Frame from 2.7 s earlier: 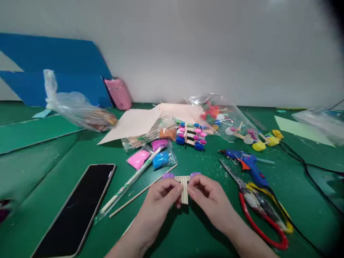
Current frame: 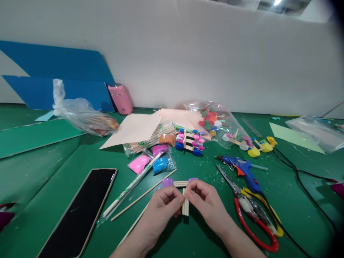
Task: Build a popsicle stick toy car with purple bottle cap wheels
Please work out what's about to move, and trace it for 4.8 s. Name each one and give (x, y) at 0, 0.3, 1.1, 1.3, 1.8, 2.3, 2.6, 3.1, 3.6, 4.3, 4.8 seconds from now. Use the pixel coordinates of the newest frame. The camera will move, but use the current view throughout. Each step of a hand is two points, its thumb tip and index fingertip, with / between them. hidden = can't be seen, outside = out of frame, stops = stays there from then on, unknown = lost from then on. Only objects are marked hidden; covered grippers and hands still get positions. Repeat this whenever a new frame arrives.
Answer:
short wooden stick bundle: (185, 203) (185, 192) (184, 191) (184, 191) (186, 189) (184, 190) (181, 191) (159, 181) (163, 172) (169, 181) (165, 177)
stick axle with purple cap wheels: (181, 183) (181, 183) (181, 183) (181, 183) (181, 183) (181, 183) (181, 183) (181, 183) (181, 183) (184, 193) (183, 193)
left hand: (188, 194)/(182, 208) (187, 201)/(187, 189) (184, 198)/(192, 188) (184, 198)/(190, 189) (184, 193)/(184, 204) (181, 193)/(182, 192) (184, 194)/(187, 193) (161, 184)/(163, 180) (162, 170)/(164, 170) (170, 179)/(172, 180) (165, 178)/(168, 178)
right hand: (186, 190)/(189, 199) (188, 182)/(189, 189) (187, 192)/(184, 186) (187, 192)/(184, 187) (188, 191)/(185, 187) (186, 193)/(186, 194) (182, 195)/(183, 197) (214, 178)/(211, 175) (211, 193)/(209, 173) (199, 200)/(193, 184) (238, 181)/(237, 174)

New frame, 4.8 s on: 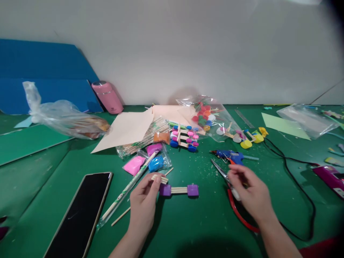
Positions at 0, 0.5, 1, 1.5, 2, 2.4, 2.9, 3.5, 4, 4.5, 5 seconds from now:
short wooden stick bundle: (160, 178) (154, 179) (156, 180) (156, 189) (160, 190) (163, 192) stops
blue hot glue gun: (233, 157) (235, 158) (253, 165) (221, 183) (207, 188) (208, 188) (207, 188) (205, 187) (205, 188) (206, 188) (205, 191)
left hand: (160, 179)/(163, 178) (153, 180)/(154, 177) (154, 179)/(156, 177) (159, 190)/(163, 191) (162, 194)/(167, 192) (166, 193)/(170, 193) stops
right hand: (231, 175)/(230, 168) (238, 171)/(243, 165) (249, 182)/(246, 178) (226, 201)/(229, 209) (212, 204)/(210, 204) (211, 204)/(211, 206) (211, 205)/(208, 204) (209, 203)/(206, 201) (208, 203)/(206, 202) (210, 204)/(208, 205) (212, 206)/(205, 202)

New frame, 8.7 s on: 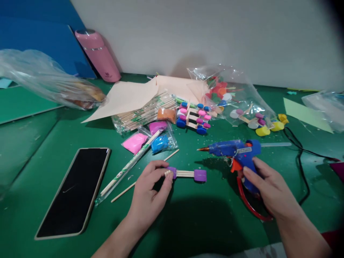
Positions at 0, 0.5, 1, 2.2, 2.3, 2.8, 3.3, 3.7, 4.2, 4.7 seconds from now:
short wooden stick bundle: (168, 173) (164, 173) (168, 174) (175, 171) stops
blue hot glue gun: (240, 153) (244, 146) stops
left hand: (171, 175)/(176, 179) (166, 175)/(170, 179) (170, 175)/(173, 174) (177, 170)/(178, 170) (177, 170)/(178, 170) (177, 170)/(177, 169) (178, 172)/(179, 169) (178, 172)/(178, 168) (179, 172)/(177, 169) (176, 175)/(176, 170)
right hand: (242, 168)/(239, 166) (250, 154)/(251, 149) (201, 183)/(200, 159) (196, 188)/(192, 169) (196, 188)/(192, 169) (196, 188)/(192, 169) (197, 189)/(193, 170) (196, 189)/(192, 169) (196, 200)/(195, 169) (181, 177)/(171, 166)

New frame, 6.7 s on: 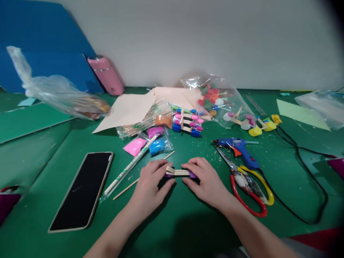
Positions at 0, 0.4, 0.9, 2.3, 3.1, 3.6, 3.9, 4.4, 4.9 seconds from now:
blue hot glue gun: (238, 147) (238, 147) (238, 147) (238, 147) (238, 147) (238, 147) (238, 146) (243, 146) (219, 180)
left hand: (171, 179)/(173, 167) (171, 176)/(176, 162) (173, 180)/(178, 169) (174, 176)/(176, 168) (174, 174)/(178, 169) (173, 172)/(176, 168) (172, 175)/(176, 167) (170, 179)/(176, 169) (168, 182)/(174, 169)
right hand: (186, 179)/(181, 167) (186, 178)/(182, 169) (185, 179)/(182, 168) (238, 150)/(243, 140) (179, 180)/(176, 169) (200, 166)/(197, 153) (246, 154)/(252, 144) (244, 158)/(242, 155) (224, 197)/(221, 201)

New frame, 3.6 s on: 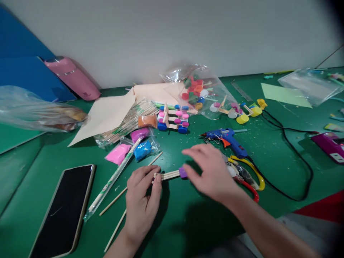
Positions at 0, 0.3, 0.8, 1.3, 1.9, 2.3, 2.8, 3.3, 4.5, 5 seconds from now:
stick axle with purple cap wheels: (171, 175) (172, 174) (170, 176) (165, 179) (162, 180) stops
blue hot glue gun: (226, 137) (227, 137) (230, 137) (208, 177) (203, 179) stops
left hand: (159, 177)/(163, 171) (159, 180)/(163, 171) (157, 185)/(162, 173) (156, 188)/(160, 174) (153, 186)/(159, 172) stops
right hand: (187, 166)/(183, 153) (234, 145)/(239, 133) (232, 150)/(230, 146) (214, 195)/(211, 199) (209, 207)/(206, 189) (207, 204)/(202, 182) (207, 204)/(201, 179) (206, 203)/(200, 178) (207, 203)/(202, 177) (207, 201)/(202, 189)

